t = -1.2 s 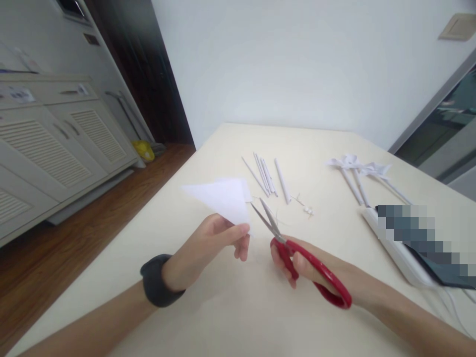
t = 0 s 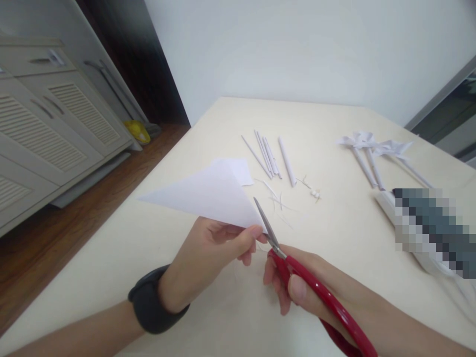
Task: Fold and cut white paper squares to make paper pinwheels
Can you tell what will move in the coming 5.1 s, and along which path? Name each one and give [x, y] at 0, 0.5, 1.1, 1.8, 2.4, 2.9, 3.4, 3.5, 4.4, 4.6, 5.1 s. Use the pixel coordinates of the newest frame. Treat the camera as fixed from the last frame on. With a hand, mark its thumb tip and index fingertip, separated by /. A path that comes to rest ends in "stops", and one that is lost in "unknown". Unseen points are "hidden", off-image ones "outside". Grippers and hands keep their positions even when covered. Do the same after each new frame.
folded white paper triangle: [210, 196] [210, 200] [206, 206] [204, 209] [196, 225] [200, 218] [201, 219] [202, 217] [206, 216] stops
left hand: [261, 230]/[262, 242] [262, 236]/[262, 247] [261, 237]/[263, 250] [262, 237]/[263, 247] [263, 238]/[262, 260] [263, 240]/[265, 257] [264, 240]/[267, 257] [263, 239]/[267, 256] [261, 237]/[269, 257] [262, 239]/[269, 259] [264, 241]/[268, 264]
right hand: [283, 278]/[271, 292] [283, 276]/[282, 305] [289, 289]/[276, 301] [283, 284]/[276, 303] [277, 287]/[283, 305] [285, 274]/[279, 301] [279, 272]/[288, 304] [281, 271]/[290, 303] [281, 268]/[289, 301] [280, 273]/[292, 302] [279, 270]/[286, 300]

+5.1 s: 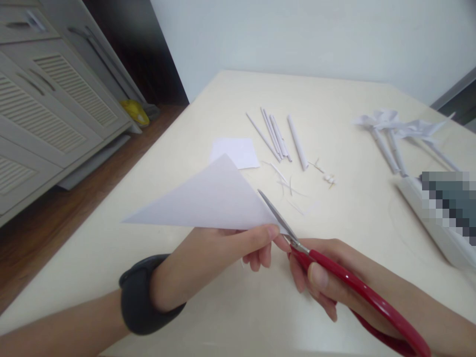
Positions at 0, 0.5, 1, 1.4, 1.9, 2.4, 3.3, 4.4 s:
folded white paper triangle: [212, 201] [214, 201] [219, 199] [220, 203] [221, 205] [225, 209] [224, 208] [233, 211]
red-handled scissors: [313, 262] [313, 262] [313, 261] [314, 261] [315, 261] [314, 261] [315, 259] [331, 271]
left hand: [278, 229]/[282, 255] [279, 230]/[286, 254] [275, 223]/[272, 254] [271, 221]/[255, 265] [273, 224]/[256, 268] [275, 224]/[260, 268] [277, 223]/[263, 269] [291, 245]/[274, 275]
right hand: [301, 266]/[304, 295] [300, 260]/[304, 297] [300, 261]/[308, 295] [301, 262]/[304, 293] [302, 258]/[303, 292] [298, 261]/[294, 294] [302, 261]/[303, 293] [324, 271]/[313, 296]

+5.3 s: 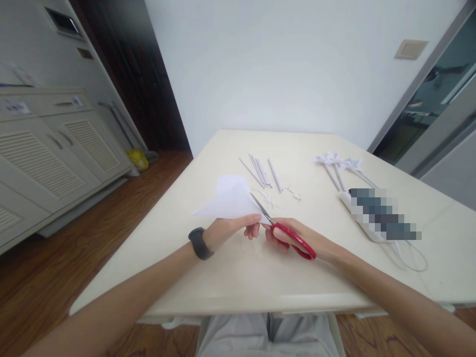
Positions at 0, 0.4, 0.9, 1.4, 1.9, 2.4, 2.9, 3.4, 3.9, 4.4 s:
folded white paper triangle: [233, 205] [234, 206] [233, 208] [234, 207] [236, 209] [237, 207] [258, 216] [262, 221] [254, 222] [246, 208]
red-handled scissors: [280, 229] [280, 229] [279, 229] [279, 229] [280, 229] [281, 226] [286, 211] [287, 211] [283, 216] [287, 217]
left hand: [261, 215]/[254, 238] [262, 215]/[255, 239] [263, 215]/[256, 240] [263, 215]/[256, 240] [264, 216]/[256, 240] [263, 216]/[257, 239] [271, 249]/[263, 262] [272, 236]/[269, 244] [265, 218]/[266, 217] [257, 207]/[256, 203]
right hand: [273, 232]/[276, 245] [274, 230]/[277, 245] [273, 230]/[276, 245] [273, 232]/[275, 246] [272, 234]/[287, 250] [272, 228]/[280, 245] [280, 212]/[278, 223] [277, 222]/[281, 222] [275, 227]/[277, 229] [285, 217]/[290, 235]

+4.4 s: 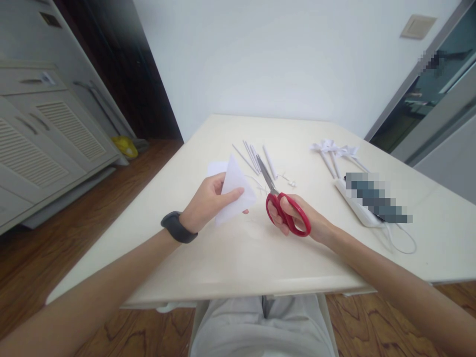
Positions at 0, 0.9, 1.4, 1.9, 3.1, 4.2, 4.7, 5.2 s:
folded white paper triangle: [235, 192] [230, 181] [243, 199] [238, 193] [231, 190] [233, 191] [234, 193] [240, 201]
red-handled scissors: [279, 201] [276, 200] [266, 200] [273, 201] [270, 207] [271, 210] [273, 207] [267, 212]
left hand: [248, 190]/[247, 187] [246, 188]/[244, 180] [257, 207]/[260, 201] [253, 199]/[254, 196] [247, 190]/[250, 187] [250, 195]/[252, 193] [251, 195]/[254, 195] [256, 204]/[263, 192]
right hand: [277, 201]/[282, 220] [271, 201]/[268, 213] [266, 208]/[264, 209] [265, 214]/[269, 211] [268, 209]/[266, 225] [266, 213]/[261, 226] [271, 204]/[263, 223] [263, 218]/[258, 227]

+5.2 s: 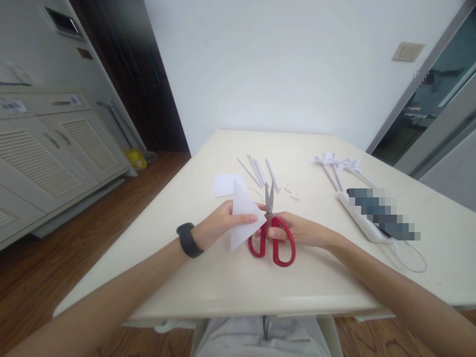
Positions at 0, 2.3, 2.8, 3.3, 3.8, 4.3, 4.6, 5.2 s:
folded white paper triangle: [244, 214] [232, 202] [234, 203] [235, 203] [241, 208] [243, 223] [245, 228] [245, 230]
red-handled scissors: [270, 226] [254, 216] [254, 216] [254, 216] [266, 217] [277, 208] [278, 207] [281, 207]
left hand: [259, 218]/[267, 206] [246, 200]/[251, 199] [245, 202]/[250, 200] [248, 203]/[252, 201] [254, 207]/[259, 205] [260, 227]/[261, 226] [261, 235]/[264, 237] [261, 236]/[262, 241]

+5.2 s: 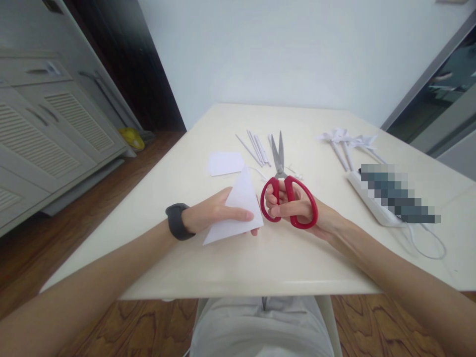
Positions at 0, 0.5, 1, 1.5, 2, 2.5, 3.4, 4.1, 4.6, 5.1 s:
folded white paper triangle: [239, 211] [242, 210] [242, 210] [231, 187] [228, 187] [228, 188] [232, 184] [231, 179] [233, 183] [233, 185]
red-handled scissors: [283, 184] [280, 186] [277, 190] [277, 200] [274, 204] stops
left hand: [258, 219]/[259, 224] [260, 216]/[262, 216] [260, 216]/[267, 211] [246, 188]/[250, 179] [247, 189]/[251, 178] [246, 188]/[251, 177] [251, 185]/[250, 195] [248, 180]/[251, 195] stops
right hand: [274, 214]/[275, 203] [272, 207]/[271, 206] [269, 209]/[268, 208] [269, 198]/[277, 217] [269, 208]/[281, 223] [269, 205]/[279, 224] [267, 200]/[275, 225] [267, 203]/[273, 221] stops

